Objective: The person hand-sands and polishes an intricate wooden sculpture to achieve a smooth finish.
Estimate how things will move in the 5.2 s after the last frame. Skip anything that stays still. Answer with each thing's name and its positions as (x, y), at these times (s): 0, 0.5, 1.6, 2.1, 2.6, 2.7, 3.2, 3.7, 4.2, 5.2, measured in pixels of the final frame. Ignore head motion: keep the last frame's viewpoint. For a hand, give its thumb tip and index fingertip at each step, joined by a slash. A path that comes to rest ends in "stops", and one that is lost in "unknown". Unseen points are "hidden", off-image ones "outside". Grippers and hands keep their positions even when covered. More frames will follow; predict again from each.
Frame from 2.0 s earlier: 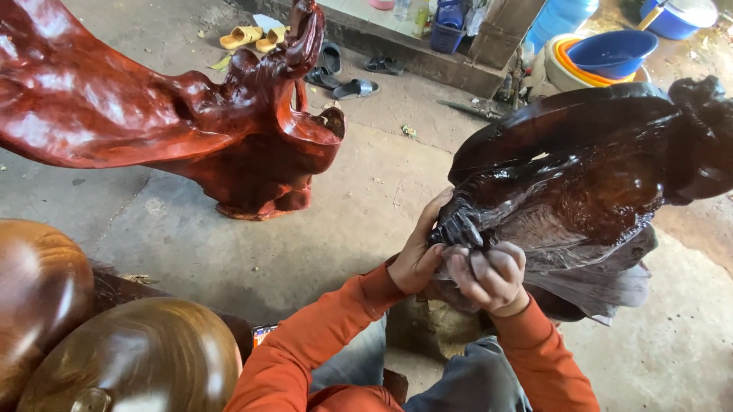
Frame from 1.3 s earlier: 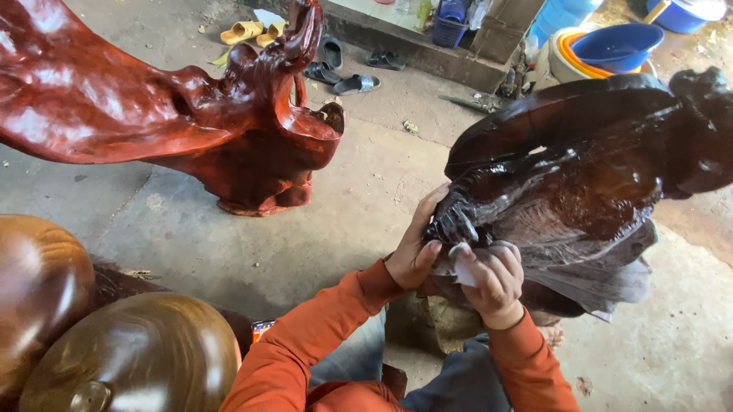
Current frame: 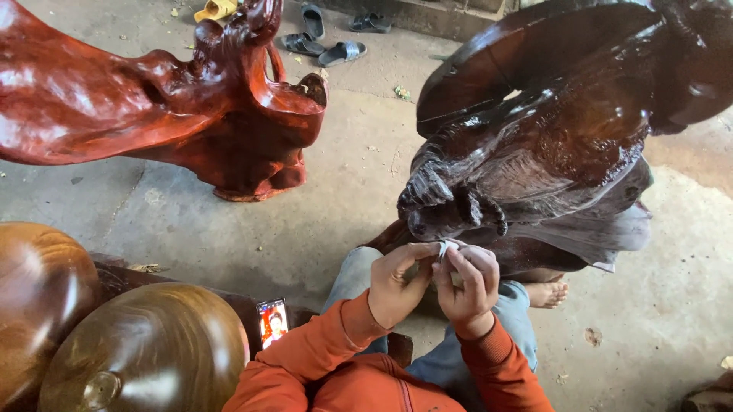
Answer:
small gray piece of sandpaper: (444, 250) (443, 251) (432, 250) (440, 261) (445, 229) (438, 212) (422, 205) (404, 196) (404, 192) (405, 185)
left hand: (431, 256)/(437, 249) (419, 270)/(435, 250) (419, 236)/(409, 242) (433, 263)/(432, 253) (400, 215)/(396, 190) (403, 191)/(403, 159) (401, 178)/(425, 144) (397, 176)/(420, 142) (405, 174)/(425, 144) (405, 174)/(416, 144)
right hand: (437, 258)/(450, 247) (445, 257)/(453, 246) (426, 270)/(438, 237) (425, 261)/(434, 262) (446, 228)/(448, 230) (447, 214)/(440, 210) (439, 212)/(424, 196) (425, 204)/(411, 192) (450, 208)/(452, 212) (420, 196)/(414, 189)

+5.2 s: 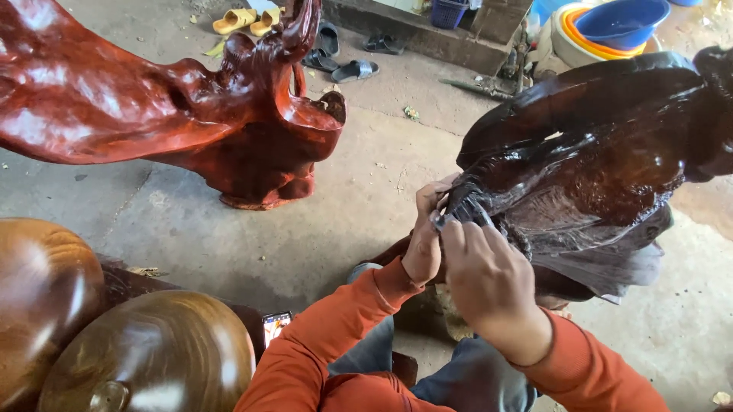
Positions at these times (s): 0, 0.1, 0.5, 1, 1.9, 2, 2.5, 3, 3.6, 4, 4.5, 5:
small gray piece of sandpaper: (442, 221) (453, 226) (496, 245) (473, 216) (493, 215) (491, 207) (442, 190) (442, 190) (442, 189) (441, 189) (481, 207) (507, 226)
left hand: (440, 208)/(453, 180) (445, 210)/(453, 177) (438, 212)/(452, 189) (433, 213)/(450, 178) (436, 211)/(450, 176) (435, 210)/(449, 176) (435, 211)/(451, 183) (435, 204)/(447, 177) (439, 216)/(453, 187) (438, 215)/(453, 185) (431, 206)/(450, 178) (422, 213)/(441, 180)
right hand: (457, 234)/(451, 226) (442, 223)/(440, 217) (504, 254)/(500, 248) (477, 222)/(474, 218) (495, 220)/(496, 230) (497, 213)/(494, 227) (465, 199)/(455, 202) (474, 212)/(477, 217) (451, 188)/(469, 199) (447, 186)/(464, 198) (483, 208)/(480, 211) (503, 220)/(509, 227)

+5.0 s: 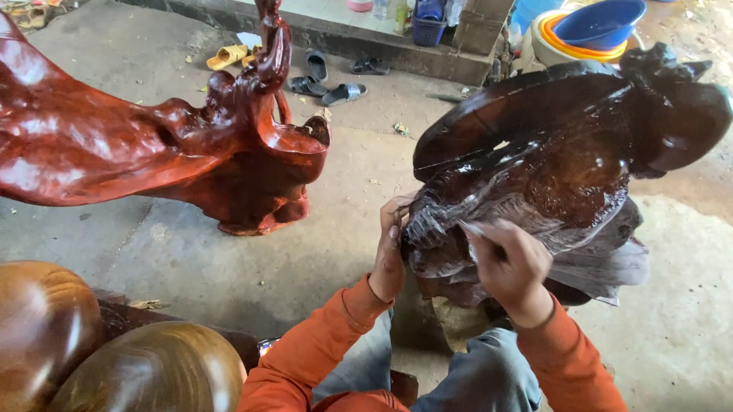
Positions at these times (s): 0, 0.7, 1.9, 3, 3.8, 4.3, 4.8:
small gray piece of sandpaper: (471, 229) (457, 222) hidden (458, 199) (460, 230) (509, 206) (514, 200)
left hand: (389, 223)/(407, 190) (395, 223)/(413, 193) (393, 217)/(409, 188) (426, 201)/(451, 204) (440, 208)/(460, 213) (442, 220)/(464, 212) (439, 217)/(459, 209)
right hand: (466, 224)/(472, 230) (461, 219)/(468, 231) (476, 172)/(480, 179) (460, 202)/(455, 221) (460, 232)/(468, 235) (510, 213)/(520, 218) (506, 214)/(516, 207)

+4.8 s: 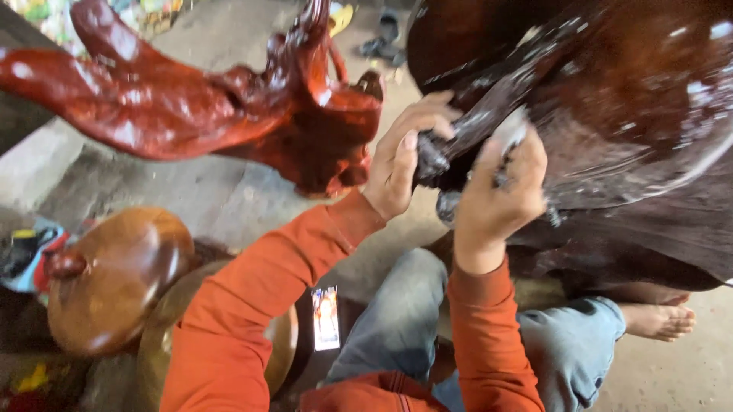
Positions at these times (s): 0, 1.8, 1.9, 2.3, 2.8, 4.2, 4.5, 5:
small gray piece of sandpaper: (511, 129) hidden hidden hidden (416, 158) (423, 157) (410, 163) (433, 215)
right hand: (504, 150)/(512, 137) (449, 165)/(466, 145) (426, 181)/(454, 158) (404, 192)/(445, 152) (404, 195)/(437, 149) (418, 189)/(453, 140) (401, 202)/(433, 157) (411, 236)/(430, 222)

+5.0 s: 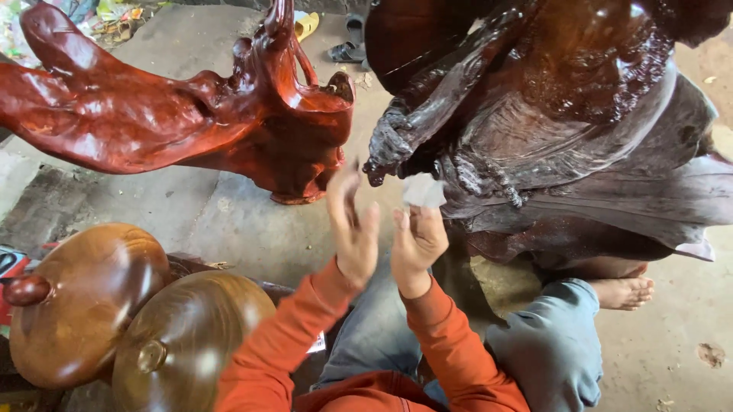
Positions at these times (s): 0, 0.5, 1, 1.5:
small gray piece of sandpaper: (423, 191) (406, 230) (395, 246) (451, 174)
left hand: (376, 204)/(360, 166) (400, 245)/(396, 236) (391, 245)/(393, 242) (404, 285)/(413, 272)
right hand: (402, 214)/(421, 199) (416, 225)/(405, 239) (401, 251)/(392, 245) (458, 168)/(460, 167)

